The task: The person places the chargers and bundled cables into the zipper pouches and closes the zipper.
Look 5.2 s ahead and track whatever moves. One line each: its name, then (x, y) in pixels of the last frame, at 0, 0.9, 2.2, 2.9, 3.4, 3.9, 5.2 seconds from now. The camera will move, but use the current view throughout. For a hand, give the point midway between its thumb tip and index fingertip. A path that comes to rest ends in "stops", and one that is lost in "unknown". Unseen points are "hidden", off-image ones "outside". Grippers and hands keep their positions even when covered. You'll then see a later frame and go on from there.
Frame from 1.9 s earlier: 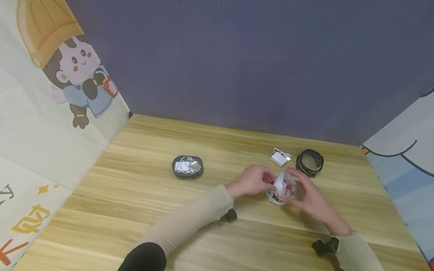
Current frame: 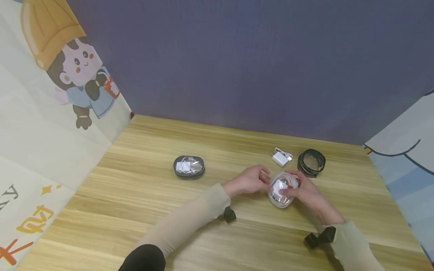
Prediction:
white-rimmed clear zipper pouch with charger and cable: (283, 190) (287, 180) (275, 184) (275, 196) (278, 195) (278, 197) (268, 191)
left hand: (275, 183) (278, 180) (264, 179) (263, 185) (259, 183) (269, 195) (257, 185)
right hand: (286, 182) (287, 177) (275, 185) (272, 191) stops

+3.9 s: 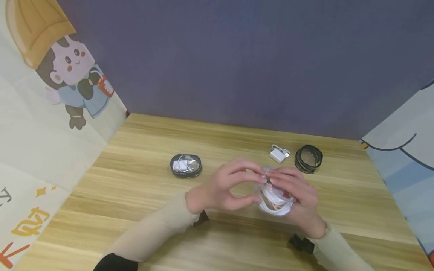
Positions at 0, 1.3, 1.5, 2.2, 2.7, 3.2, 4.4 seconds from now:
white-rimmed clear zipper pouch with charger and cable: (275, 194) (265, 189) (266, 189) (264, 184) (265, 184) (264, 187) (271, 185)
left hand: (266, 192) (254, 183) (255, 183) (254, 180) (254, 179) (256, 182) (266, 181)
right hand: (271, 189) (270, 190) (269, 190) (264, 183) (266, 184) (267, 189) (270, 184)

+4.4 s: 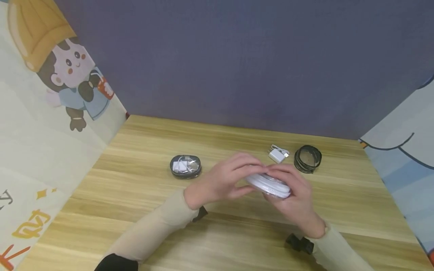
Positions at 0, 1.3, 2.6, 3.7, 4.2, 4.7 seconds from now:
white-rimmed clear zipper pouch with charger and cable: (269, 184) (274, 183) (269, 186) (246, 176) (250, 195) (259, 192)
left hand: (264, 181) (283, 203) (266, 176) (250, 159) (261, 175) (261, 162)
right hand: (268, 183) (269, 179) (270, 186) (269, 183) (256, 191) (263, 191)

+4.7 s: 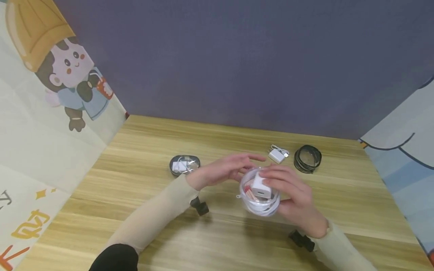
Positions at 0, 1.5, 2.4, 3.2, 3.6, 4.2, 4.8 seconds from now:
white-rimmed clear zipper pouch with charger and cable: (260, 193) (271, 185) (270, 179) (272, 176) (271, 173) stops
left hand: (261, 162) (247, 177) (253, 173) (249, 172) (249, 175) (246, 169) (246, 167)
right hand: (264, 192) (277, 186) (277, 181) (281, 177) (281, 172) (279, 177) (281, 180)

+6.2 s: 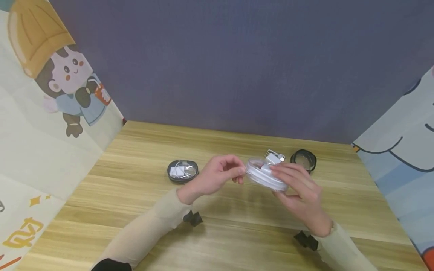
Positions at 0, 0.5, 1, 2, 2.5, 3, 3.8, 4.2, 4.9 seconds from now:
left hand: (248, 173) (245, 169) (248, 172) (253, 172) (251, 172) (252, 176) (255, 178) (251, 176) (251, 176)

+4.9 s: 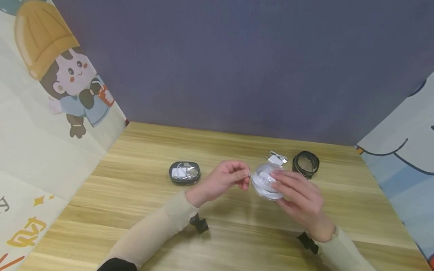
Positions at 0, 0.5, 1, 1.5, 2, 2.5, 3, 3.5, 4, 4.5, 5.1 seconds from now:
white-rimmed clear zipper pouch with charger and cable: (269, 182) (271, 178) (270, 178) (273, 180) (272, 178) (273, 178) (271, 178) (271, 178) (272, 176) stops
right hand: (274, 188) (276, 186) (278, 183) (282, 184) (281, 181) (280, 181) (280, 181) (284, 182) (286, 177) stops

